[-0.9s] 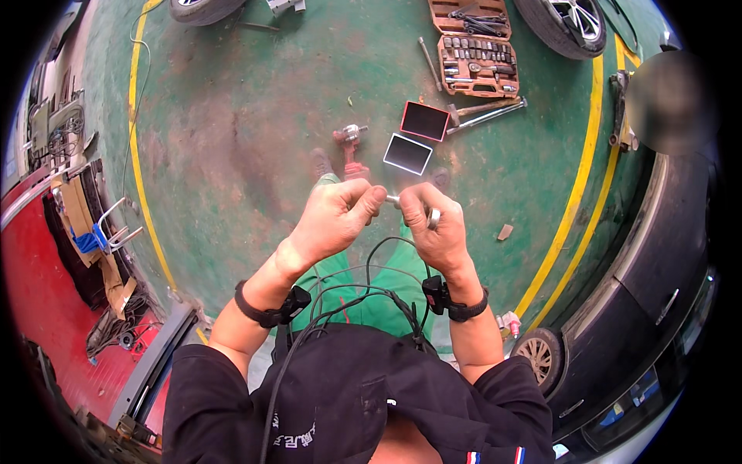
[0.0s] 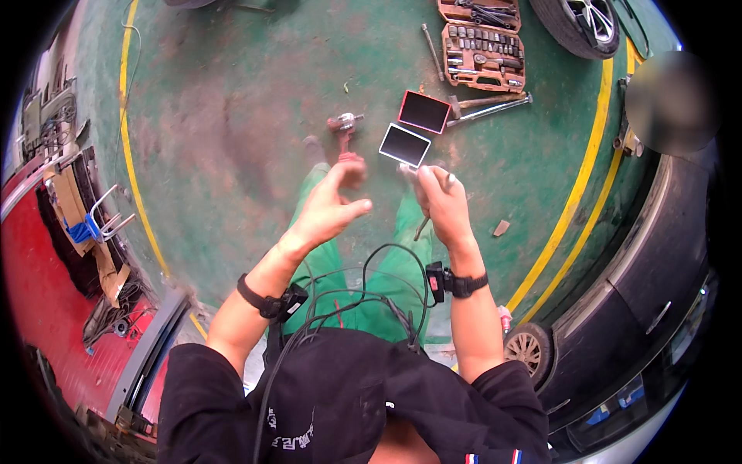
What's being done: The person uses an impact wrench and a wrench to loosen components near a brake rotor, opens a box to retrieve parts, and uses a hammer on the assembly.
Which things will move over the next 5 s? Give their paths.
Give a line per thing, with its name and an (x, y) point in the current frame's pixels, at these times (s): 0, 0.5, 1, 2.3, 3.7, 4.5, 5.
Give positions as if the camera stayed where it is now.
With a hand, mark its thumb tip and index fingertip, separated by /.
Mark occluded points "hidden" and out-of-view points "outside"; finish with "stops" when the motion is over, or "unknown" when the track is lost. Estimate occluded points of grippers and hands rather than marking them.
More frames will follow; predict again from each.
sledge hammer with wooden handle: (467, 104) (467, 104) (467, 104) (467, 104) (479, 105) (281, 190) (144, 248)
silver wrench: (434, 205) (442, 149) (343, 206) (381, 161) (468, 122) (335, 160) hidden
metal bolt: (408, 171) (435, 109) (435, 109) (435, 109) (435, 109) hidden hidden
left hand: (368, 203)/(368, 179) (333, 230)/(331, 221) (334, 183)/(343, 183) (327, 192)/(330, 187) (373, 177)/(377, 175) (322, 186)/(299, 174) (159, 241)/(154, 232)
right hand: (421, 169)/(415, 185) (432, 141)/(431, 146) (344, 205)/(340, 190) (373, 138)/(377, 145) (473, 119)/(476, 105) (303, 185)/(308, 173) (163, 219)/(167, 225)

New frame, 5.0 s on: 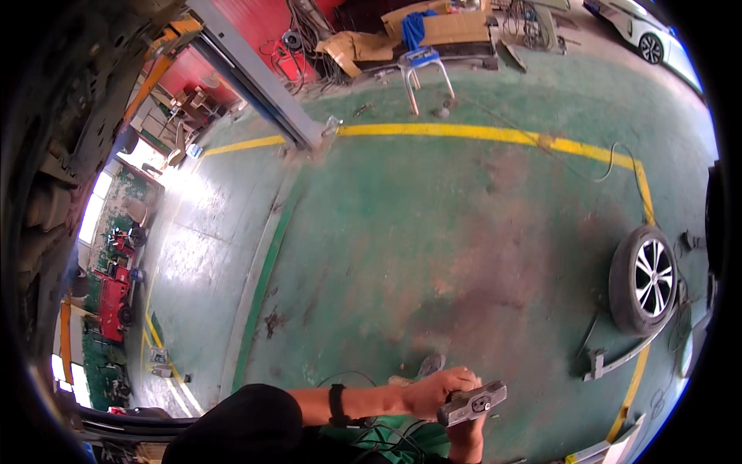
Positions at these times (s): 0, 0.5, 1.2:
sledge hammer with wooden handle: (468, 404) (445, 221) (288, 59)
left hand: (464, 407)/(474, 397) (464, 306)/(456, 311) (354, 139)/(371, 150)
right hand: (477, 386)/(466, 382) (468, 310)/(458, 313) (380, 226)/(386, 213)

